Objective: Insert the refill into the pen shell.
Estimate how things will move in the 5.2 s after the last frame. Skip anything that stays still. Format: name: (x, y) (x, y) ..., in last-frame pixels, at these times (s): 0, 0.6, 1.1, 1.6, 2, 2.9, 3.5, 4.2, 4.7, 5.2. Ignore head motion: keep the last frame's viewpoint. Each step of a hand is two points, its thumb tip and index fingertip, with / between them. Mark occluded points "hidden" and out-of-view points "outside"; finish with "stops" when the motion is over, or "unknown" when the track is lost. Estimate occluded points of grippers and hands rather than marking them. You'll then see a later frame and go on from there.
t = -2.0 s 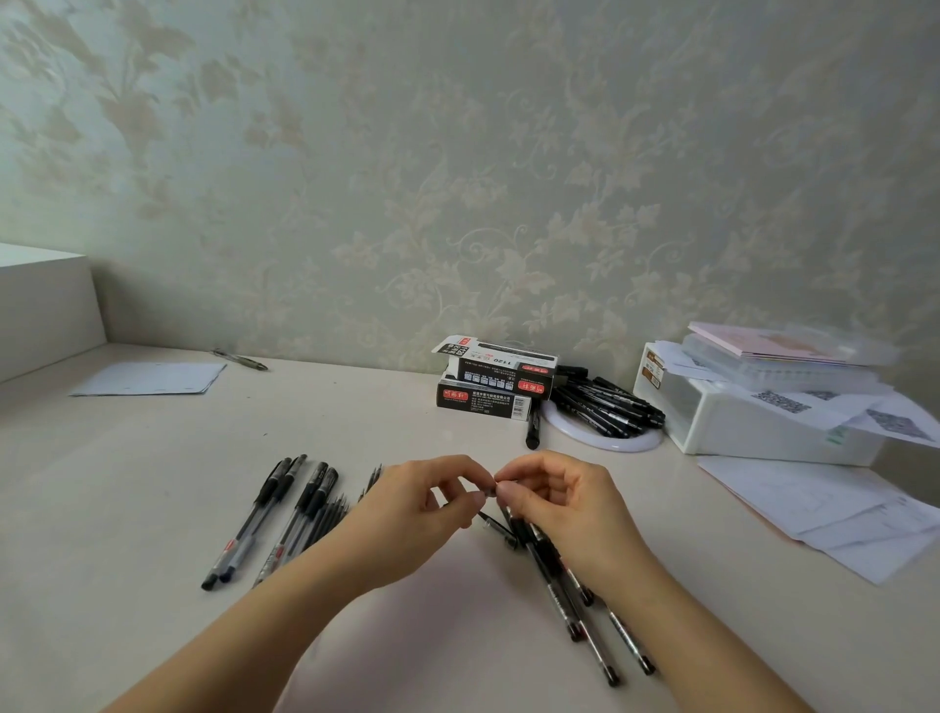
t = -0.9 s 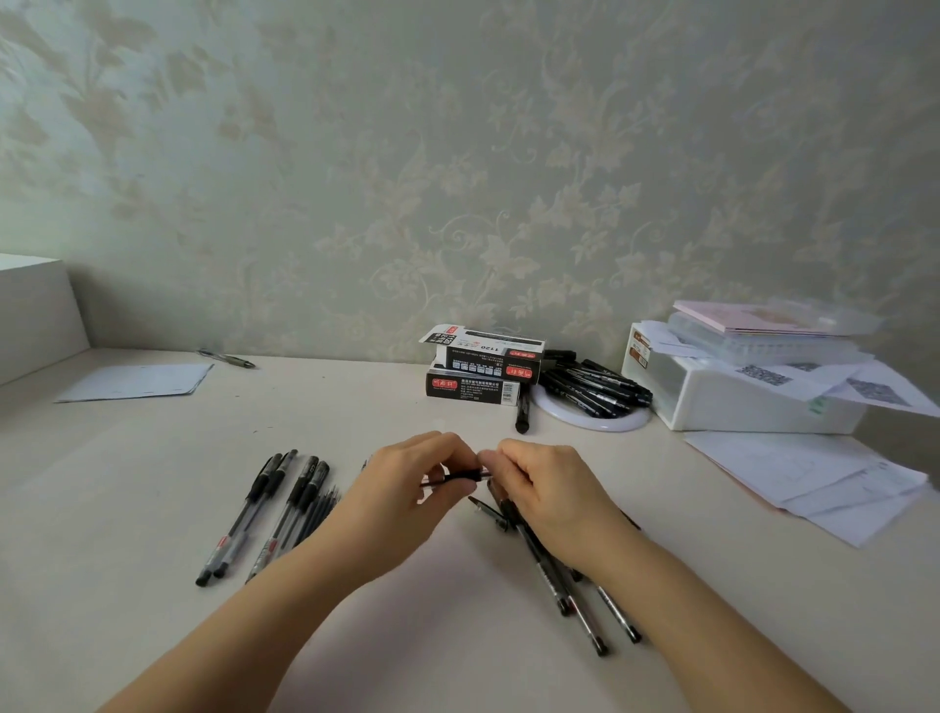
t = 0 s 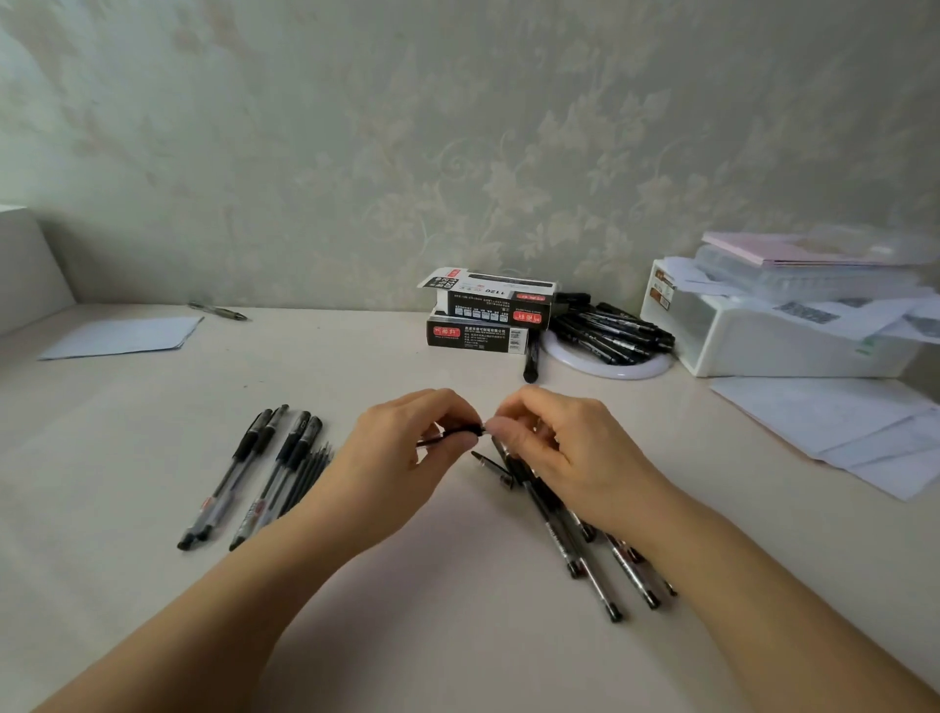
clear pen with black grip: (460, 431) (456, 431) (436, 426) (435, 432) (443, 437) (446, 437) (290, 422) (261, 476) stops
pen cap with black clip: (493, 469) (493, 469) (481, 472) (496, 431) (496, 433) (487, 435) (401, 427) (299, 416) stops
clear pen with black grip: (543, 513) (543, 513) (543, 513) (543, 513) (543, 513) (543, 513) (543, 513) (531, 501) (512, 459) (471, 430)
pen cap with black clip: hidden hidden hidden hidden hidden hidden (501, 445) (494, 448) (481, 383) (518, 405)
left hand: (471, 434)/(479, 430) (474, 436)/(485, 430) (450, 430)/(457, 429) (457, 436)/(462, 436) (463, 442)/(471, 440) (474, 436)/(479, 436) (272, 431)/(278, 427) (450, 449)/(440, 456) (485, 429)/(478, 452) (470, 437)/(488, 433)
right hand: (487, 418)/(503, 437) (490, 426)/(497, 454) (481, 470)/(487, 464) (506, 429)/(497, 428) (491, 436)/(482, 433) (489, 436)/(479, 426) (512, 427)/(505, 419) (487, 460)/(510, 461) (487, 413)/(502, 427) (501, 394)/(505, 402)

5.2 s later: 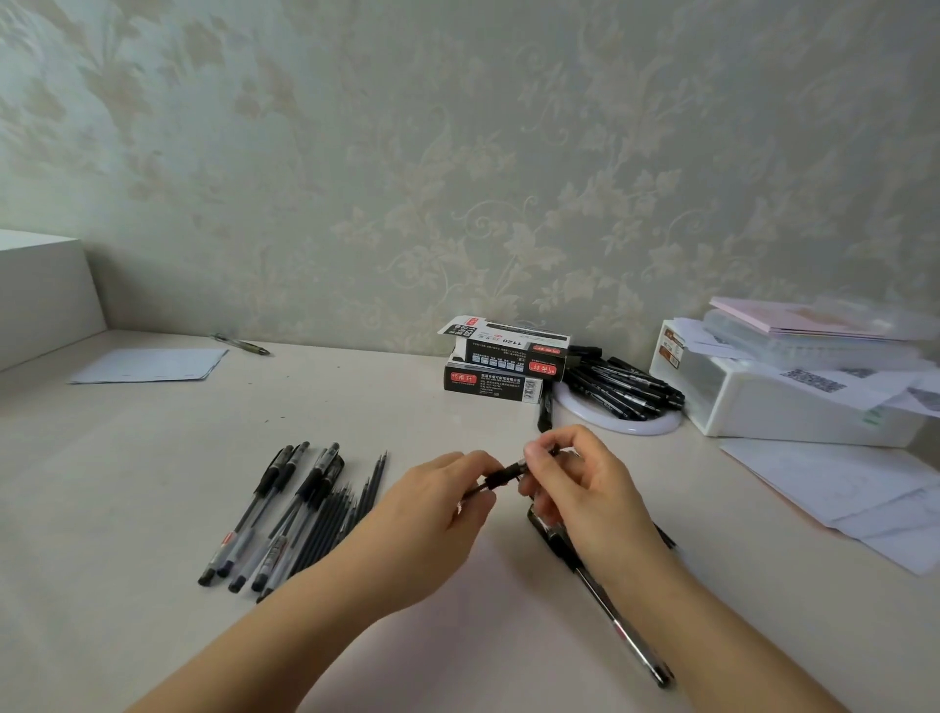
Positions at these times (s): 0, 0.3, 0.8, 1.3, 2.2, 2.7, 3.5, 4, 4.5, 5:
clear pen with black grip: (496, 479) (484, 488) (488, 482) (451, 466) (478, 495) (479, 483) (475, 483) (473, 478) (463, 481) (481, 478)
pen cap with black clip: (540, 457) (530, 469) (530, 463) (521, 495) (507, 540) stops
small metal pen tip cone: hidden hidden hidden (479, 448) (504, 492) (512, 480) (507, 482) (514, 472) (505, 516) (511, 520)
left hand: (492, 486)/(509, 483) (505, 485)/(500, 500) (516, 474)/(473, 503) (475, 448)/(446, 466) (503, 496)/(490, 497) (494, 483)/(498, 497) (498, 484)/(497, 492) (492, 476)/(491, 488) (482, 474)/(478, 486) (504, 478)/(501, 483)
right hand: (524, 444)/(526, 452) (507, 460)/(510, 475) (512, 446)/(512, 474) (513, 489)/(521, 486) (501, 480)/(501, 499) (500, 486)/(497, 470) (508, 477)/(504, 476) (510, 473)/(510, 466) (500, 504)/(480, 502) (509, 462)/(497, 467)

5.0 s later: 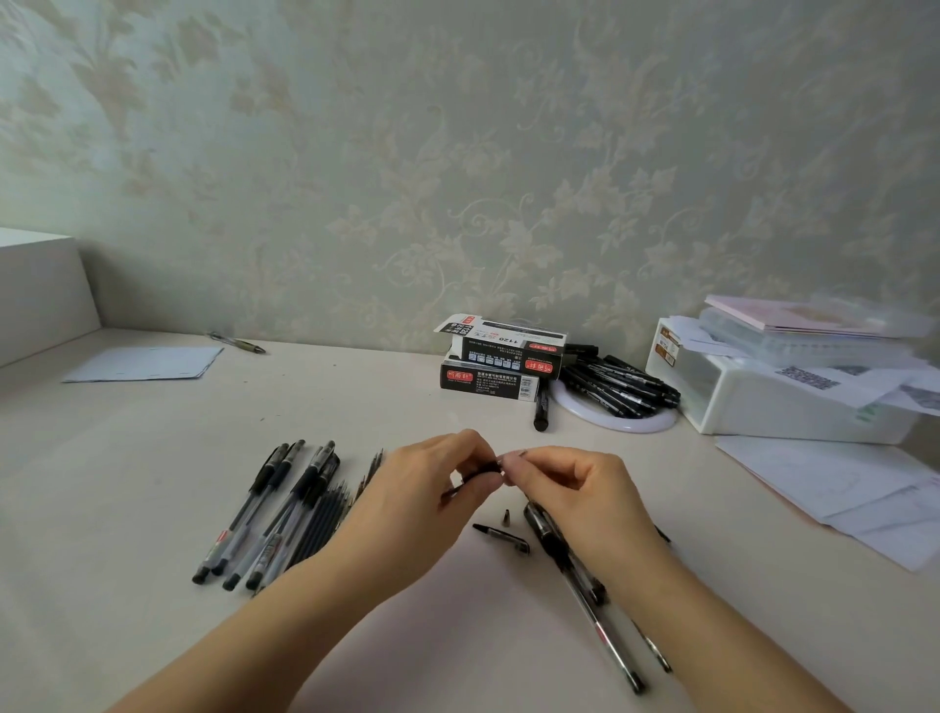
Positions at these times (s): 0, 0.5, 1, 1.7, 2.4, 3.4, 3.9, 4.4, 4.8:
clear pen with black grip: (476, 475) (469, 475) (391, 442) (392, 471) (456, 479) (461, 483) (450, 486) (440, 496) (445, 497)
small metal pen tip cone: (507, 517) (507, 517) (507, 517) (507, 517) (507, 517) (507, 517) (506, 517) (493, 514) (505, 479)
thin pen refill: (507, 462) (580, 427) (625, 490) hidden hidden hidden (653, 514) stops
black ink refill: hidden hidden hidden (410, 493) (545, 454) (514, 461) (491, 468) (477, 481) (481, 485)
left hand: (499, 475)/(496, 481) (489, 474)/(481, 483) (410, 433)/(390, 453) (393, 485)/(384, 489) (484, 463)/(490, 484) (491, 473)/(500, 488) (486, 473)/(489, 489) (475, 484)/(473, 495) (478, 487)/(479, 496)
right hand: (504, 459)/(493, 465) (605, 416)/(599, 436) (601, 464)/(610, 477) (526, 466)/(529, 480) (583, 417)/(563, 441) (526, 439)/(515, 456) (498, 503)/(495, 497) (481, 506)/(465, 493) (507, 481)/(496, 476)

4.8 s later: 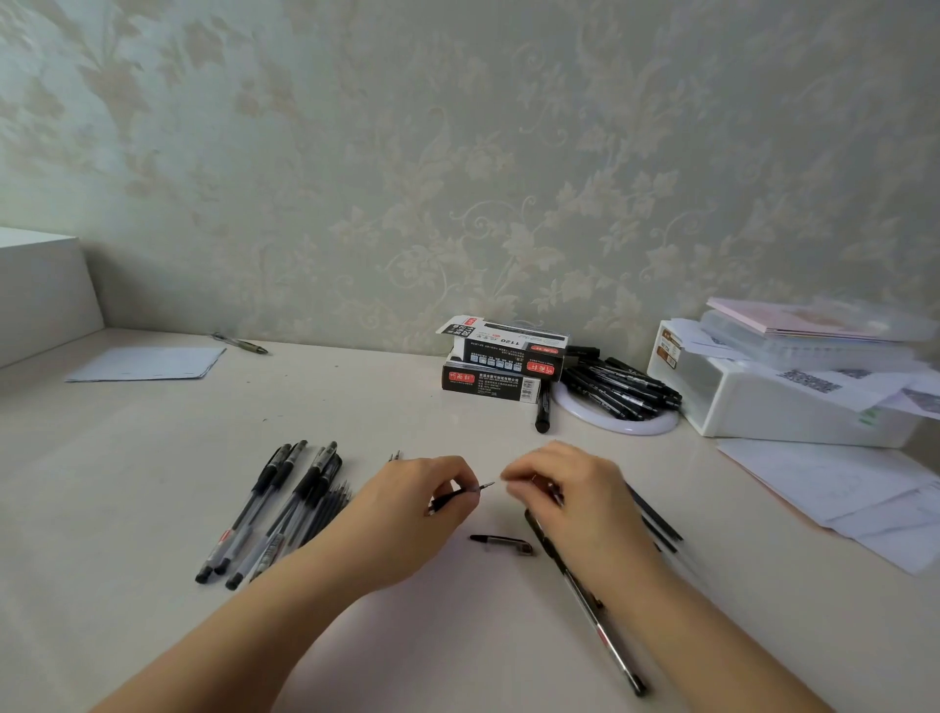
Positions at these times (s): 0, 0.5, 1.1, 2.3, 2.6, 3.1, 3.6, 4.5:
clear pen with black grip: (446, 498) (454, 490) (465, 486) (468, 480) (469, 481) (461, 470) (457, 483) (478, 495)
pen cap with black clip: (502, 542) (502, 542) (502, 542) (502, 542) (502, 542) (502, 542) (532, 475) (518, 492)
small metal pen tip cone: (507, 481) (511, 469) (492, 483) (499, 479) (497, 479) (494, 466) (492, 479) hidden
left hand: (480, 488)/(481, 497) (489, 480)/(496, 489) (478, 476)/(499, 495) (492, 484)/(495, 482) (492, 484)/(497, 484) (479, 475)/(480, 474) (478, 482)/(483, 482) (497, 510)/(478, 476)
right hand: (509, 482)/(498, 477) (507, 462)/(504, 452) (497, 489)/(492, 472) (498, 473)/(504, 491) (495, 479)/(499, 488) (480, 518)/(499, 490) (517, 484)/(514, 474) (497, 505)/(494, 489)

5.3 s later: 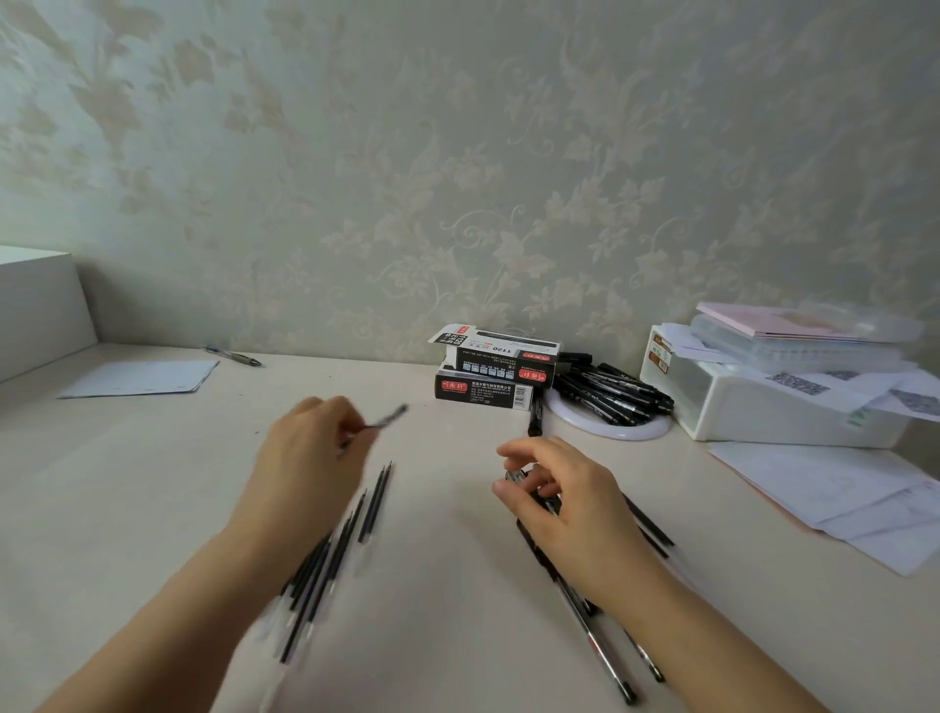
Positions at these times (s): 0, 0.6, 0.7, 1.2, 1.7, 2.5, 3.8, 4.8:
clear pen with black grip: (363, 431) (292, 483) (289, 490) (273, 526) stops
pen cap with black clip: (392, 416) (305, 465) stops
clear pen with black grip: (576, 610) (576, 610) (576, 610) (577, 609) (520, 534) (459, 499) (441, 484) (468, 488)
pen cap with black clip: (527, 531) (527, 531) (527, 531) (515, 528) (531, 426) (505, 480) (493, 521) (493, 545)
small metal pen tip cone: hidden hidden hidden hidden hidden hidden (468, 466) (493, 483)
left hand: (368, 426)/(361, 433) (295, 457)/(288, 468) (304, 449)/(295, 460) (486, 525)/(478, 532) (510, 495)/(505, 534) (489, 489)/(468, 527) (462, 470)/(438, 487) (478, 484)/(482, 499)
right hand: (495, 483)/(494, 453) (506, 487)/(501, 483) (517, 481)/(520, 486) (497, 523)/(524, 531) (513, 450)/(519, 489) (490, 476)/(486, 490) (492, 519)/(493, 516) (490, 474)/(494, 487)

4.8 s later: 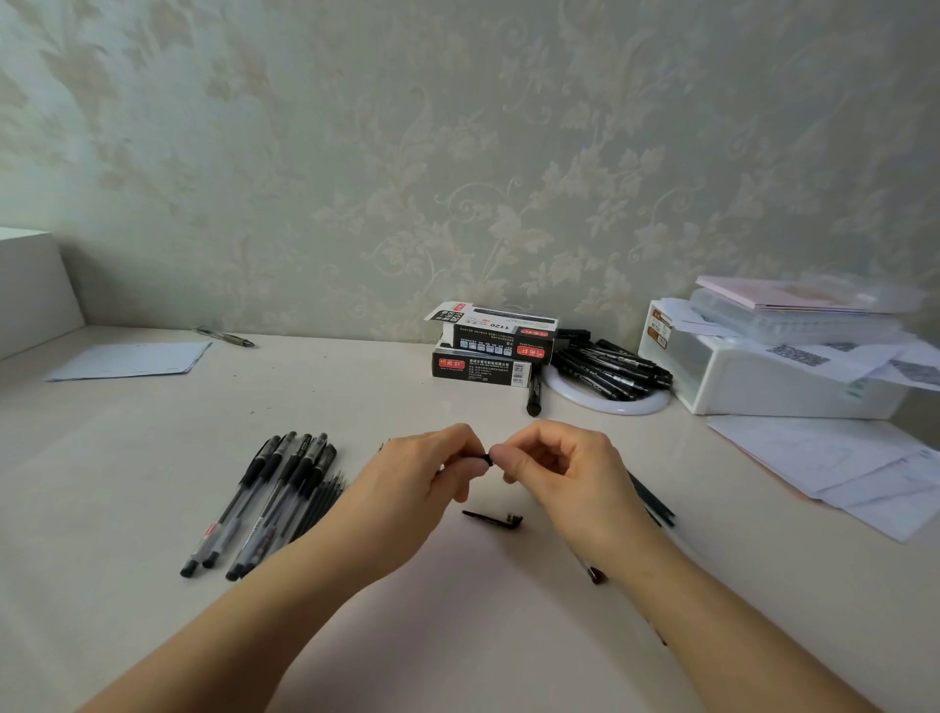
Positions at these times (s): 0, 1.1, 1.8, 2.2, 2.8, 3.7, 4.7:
clear pen with black grip: (468, 462) (466, 458) (463, 459) (467, 465) (475, 456) (360, 451) (381, 460)
small metal pen tip cone: (493, 457) (494, 452) (507, 484) (506, 489) (512, 496) stops
thin pen refill: hidden hidden (488, 450) (494, 455) (530, 423) (614, 470) hidden
left hand: (478, 458)/(483, 474) (484, 457)/(483, 467) (470, 454)/(494, 447) (471, 462)/(504, 448) (483, 453)/(513, 418) (367, 463)/(359, 462) (375, 456)/(360, 463)
right hand: (490, 448)/(495, 461) (492, 440)/(494, 438) (504, 483)/(495, 481) (501, 482)/(489, 470) (559, 397)/(542, 402) (601, 449)/(606, 460) (533, 448)/(535, 460)

